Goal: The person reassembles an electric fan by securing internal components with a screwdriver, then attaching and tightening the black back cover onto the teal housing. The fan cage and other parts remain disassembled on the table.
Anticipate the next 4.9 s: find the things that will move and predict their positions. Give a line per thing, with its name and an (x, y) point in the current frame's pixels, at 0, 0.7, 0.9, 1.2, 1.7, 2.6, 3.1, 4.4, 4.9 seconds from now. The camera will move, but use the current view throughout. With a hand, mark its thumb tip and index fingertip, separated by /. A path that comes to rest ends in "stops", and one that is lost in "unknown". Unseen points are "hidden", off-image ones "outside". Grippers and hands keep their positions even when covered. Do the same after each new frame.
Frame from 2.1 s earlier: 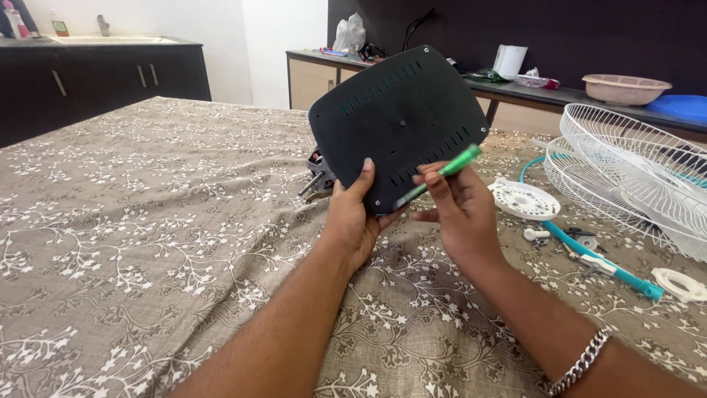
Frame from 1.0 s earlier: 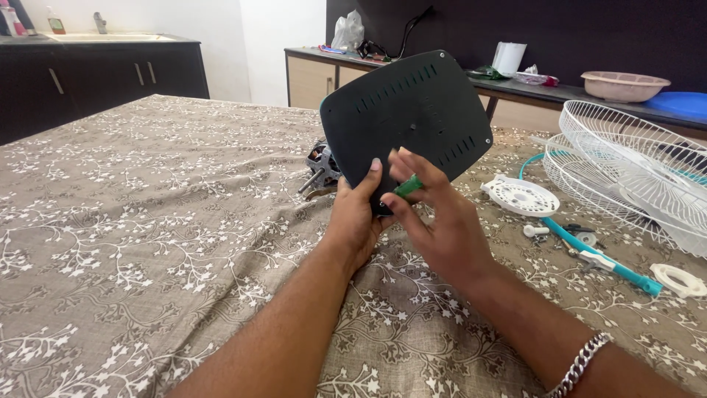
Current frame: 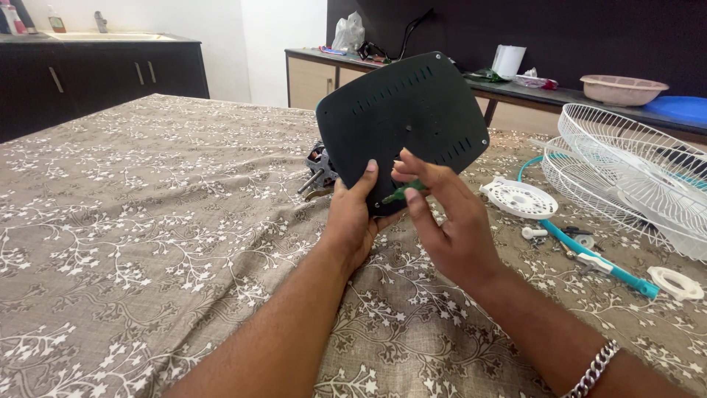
teal fan base with black cover: (402, 130) (403, 132) (406, 135) (405, 136) (402, 134) (404, 143) (410, 164) (413, 178) (409, 174)
green screwdriver: (402, 192) (396, 200) (394, 202) hidden hidden (458, 153) (499, 226) stops
small silver screw: (378, 205) (376, 207) (379, 208) (375, 208) (375, 209) (371, 211) (352, 220) (348, 229) (346, 227)
left hand: (370, 163)/(371, 163) (369, 165)/(370, 168) (371, 166)/(370, 168) (370, 166)/(370, 173) (366, 166)/(368, 171) (369, 169)/(366, 167) (365, 181)/(363, 169) (346, 146)/(329, 142) (355, 142)/(340, 131)
right hand: (409, 198)/(403, 159) (400, 204)/(389, 176) (396, 207)/(387, 170) (402, 209)/(387, 179) (390, 213)/(382, 190) (443, 166)/(439, 159) (478, 244)/(489, 239) (490, 233)/(493, 237) (482, 234)/(490, 234)

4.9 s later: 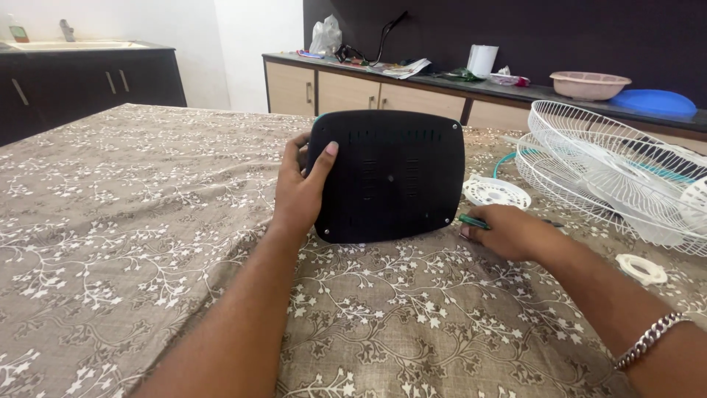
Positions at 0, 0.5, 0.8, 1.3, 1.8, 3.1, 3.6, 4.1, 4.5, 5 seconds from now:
green screwdriver: (476, 222) (466, 228) (469, 232) (463, 237) (424, 171) (352, 119) (400, 154) (392, 132) (382, 115) (362, 128)
small silver screw: hidden hidden hidden hidden (392, 179) hidden (326, 131) stops
left hand: (332, 146)/(317, 135) (328, 151)/(313, 140) (327, 151)/(313, 141) (329, 150)/(315, 140) (326, 148)/(314, 120) (323, 143)/(318, 116) (341, 138)/(318, 128) (339, 133)/(333, 114) (337, 132)/(332, 120) (333, 132)/(322, 118)
right hand: (461, 233)/(470, 233) (454, 238)/(466, 238) (457, 242)/(468, 241) (455, 250)/(459, 242) (400, 188)/(407, 190) (331, 127)/(338, 132) (403, 123)/(387, 138) (391, 136)/(393, 132) (372, 123)/(378, 100) (357, 134)/(362, 116)

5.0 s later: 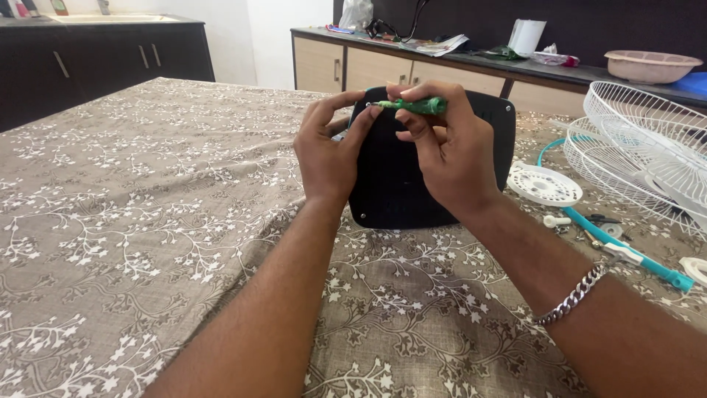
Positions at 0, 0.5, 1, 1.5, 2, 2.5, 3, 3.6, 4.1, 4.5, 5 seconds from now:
teal fan base with black cover: (418, 160) (413, 167) (411, 169) (412, 169) (412, 170) (407, 178) (402, 169) (399, 168) (426, 158) stops
green screwdriver: (409, 105) (395, 106) (376, 103) (370, 111) (374, 110) (373, 110) (378, 107) (375, 108) (371, 109) (369, 109) (379, 105)
left hand: (373, 109)/(361, 94) (371, 113)/(367, 100) (366, 112)/(364, 103) (368, 115)/(362, 100) (364, 117)/(361, 98) (363, 116)/(359, 104) (362, 113)/(356, 101) (357, 114)/(355, 107) (356, 116)/(354, 107) (362, 116)/(360, 103) (360, 113)/(358, 102)
right hand: (403, 112)/(410, 91) (393, 114)/(393, 83) (386, 110)/(362, 71) (375, 113)/(358, 77) (370, 119)/(360, 82) (380, 120)/(362, 90) (387, 124)/(378, 78) (373, 119)/(348, 93) (367, 121)/(344, 97) (376, 120)/(358, 91) (373, 113)/(367, 88)

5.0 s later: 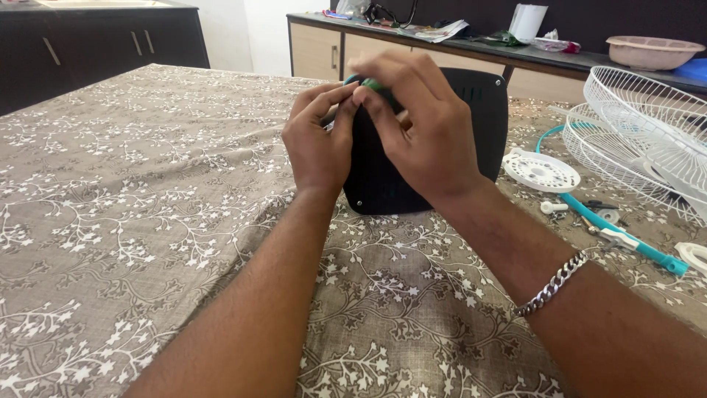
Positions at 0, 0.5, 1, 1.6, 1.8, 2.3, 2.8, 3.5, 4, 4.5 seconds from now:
teal fan base with black cover: (422, 143) (406, 148) (420, 143) (447, 141) (437, 141) (426, 142) (428, 140) (413, 145) (336, 158) (223, 181)
green screwdriver: (372, 84) (381, 87) (367, 89) (357, 104) (353, 109) (398, 88) (441, 68) (535, 204) hidden hidden
small silver screw: (359, 202) (360, 203) (361, 204) (372, 203) (374, 204) (370, 204) (368, 204) (352, 204) hidden hidden
small silver screw: hidden hidden hidden hidden hidden (360, 94) (359, 93) (341, 95) (256, 78) (132, 74)
left hand: (354, 95)/(352, 84) (354, 99)/(350, 85) (358, 98)/(354, 85) (357, 105)/(367, 84) (362, 105)/(365, 93) (366, 99)/(355, 76) (368, 101)/(345, 83) (337, 101)/(342, 110) (236, 74)/(280, 106) (109, 58)/(160, 84)
right hand: (367, 93)/(360, 66) (371, 92)/(372, 76) (375, 97)/(351, 57) (343, 121)/(323, 110) (351, 108)/(343, 87) (384, 98)/(379, 88) (444, 40)/(465, 11) (508, 185)/(503, 173) (495, 203)/(502, 187) (481, 191)/(486, 187)

